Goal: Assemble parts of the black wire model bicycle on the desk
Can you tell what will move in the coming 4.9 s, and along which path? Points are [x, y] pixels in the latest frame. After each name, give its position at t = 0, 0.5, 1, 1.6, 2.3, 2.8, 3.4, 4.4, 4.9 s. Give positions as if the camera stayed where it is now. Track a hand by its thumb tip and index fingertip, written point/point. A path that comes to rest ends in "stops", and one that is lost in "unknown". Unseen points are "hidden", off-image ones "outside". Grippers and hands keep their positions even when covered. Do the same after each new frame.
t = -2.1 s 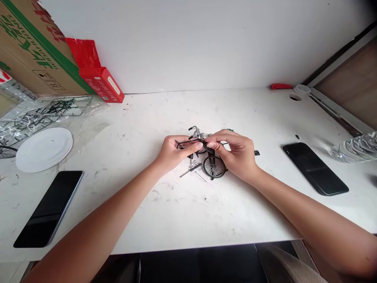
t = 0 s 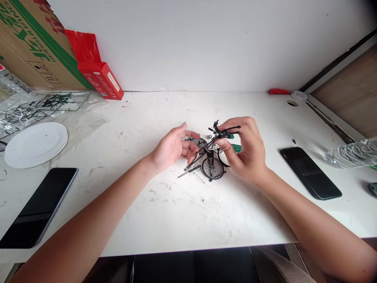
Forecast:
black model bicycle frame with handlebars: [211, 141] [207, 143] [201, 144] [198, 144] [178, 128] [181, 130] stops
left hand: [188, 120]/[201, 139] [204, 142]/[209, 141] [206, 147]/[202, 145] [204, 139]/[199, 139] [178, 117]/[174, 124] [181, 120]/[178, 125] [182, 120]/[178, 126] stops
right hand: [218, 141]/[216, 131] [215, 144]/[208, 133] [207, 147]/[203, 138] [210, 145]/[208, 136] [197, 158]/[189, 155] [199, 155]/[194, 156] [195, 161]/[193, 155] [198, 169]/[195, 171] [199, 164]/[195, 165]

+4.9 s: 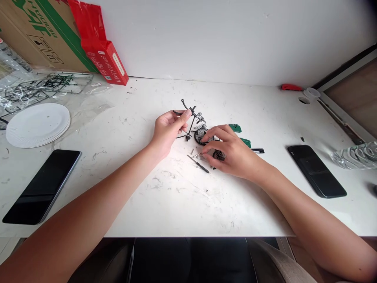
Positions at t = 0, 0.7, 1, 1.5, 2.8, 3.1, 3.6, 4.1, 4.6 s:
black model bicycle frame with handlebars: [191, 119] [192, 120] [193, 121] [193, 123] [211, 134] [211, 135] [210, 136] [208, 134] [209, 132]
tiny silver screw: hidden [206, 141] [208, 139] [213, 132] hidden hidden hidden hidden [219, 127]
left hand: [195, 109]/[187, 115] [195, 110]/[188, 115] [195, 111]/[189, 117] [199, 115]/[192, 119] [219, 135]/[211, 133] [220, 138]/[215, 132] [220, 139]/[215, 136] [219, 136]/[214, 134] [218, 134]/[210, 134]
right hand: [206, 155]/[201, 156] [209, 143]/[207, 143] [210, 142]/[209, 142] [217, 134]/[214, 134] [221, 135]/[220, 132] [221, 135]/[219, 133] [219, 137]/[221, 135] [217, 135]/[216, 132] [223, 128]/[219, 127]

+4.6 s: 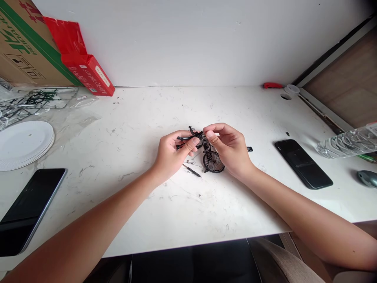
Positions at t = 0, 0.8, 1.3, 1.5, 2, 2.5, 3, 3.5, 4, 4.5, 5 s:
right hand: [206, 132]/[204, 131] [207, 134]/[204, 132] [202, 138]/[203, 137] [208, 132]/[205, 134] [209, 132]/[204, 132] [215, 128]/[209, 135] [215, 128]/[211, 138] [216, 129]/[210, 135] [219, 127]/[211, 139] [210, 131]/[206, 138] [210, 129]/[206, 136]

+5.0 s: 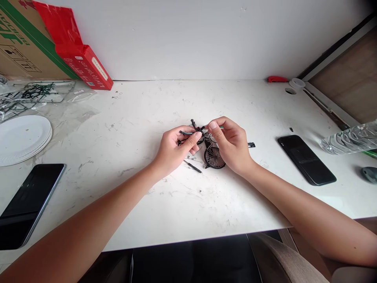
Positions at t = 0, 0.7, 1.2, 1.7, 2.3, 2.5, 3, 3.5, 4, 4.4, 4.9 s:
left hand: [205, 133]/[199, 135] [210, 140]/[202, 143] [209, 139]/[204, 146] [209, 139]/[201, 150] [208, 138]/[201, 152] [207, 138]/[200, 154] [208, 139]/[199, 152] [206, 138]/[204, 147] [206, 138]/[200, 151] stops
right hand: [212, 123]/[208, 130] [209, 126]/[202, 132] [208, 128]/[202, 134] [206, 129]/[200, 133] [207, 129]/[203, 133] [206, 129]/[202, 132] [207, 129]/[204, 131] [217, 123]/[212, 127] [216, 119]/[210, 125] [210, 124]/[206, 127] [209, 127]/[207, 130]

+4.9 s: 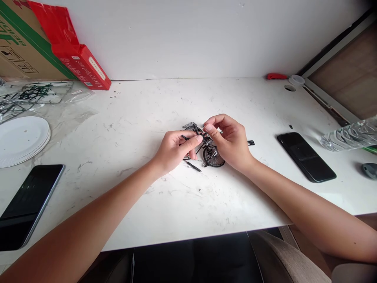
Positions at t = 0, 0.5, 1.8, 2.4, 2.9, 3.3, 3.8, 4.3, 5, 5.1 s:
left hand: [206, 137]/[199, 149] [204, 135]/[198, 147] [204, 133]/[199, 144] [202, 131]/[198, 143] [201, 131]/[198, 141] [202, 131]/[198, 141] [197, 127]/[194, 138] [200, 132]/[200, 132] [203, 137]/[204, 133] [202, 135]/[202, 134]
right hand: [207, 125]/[206, 128] [206, 125]/[206, 128] [208, 124]/[204, 124] [220, 115]/[217, 117] [211, 121]/[209, 126] [214, 117]/[208, 123] [209, 119]/[204, 126] [207, 124]/[202, 127] [205, 127]/[201, 128] [204, 127]/[200, 128]

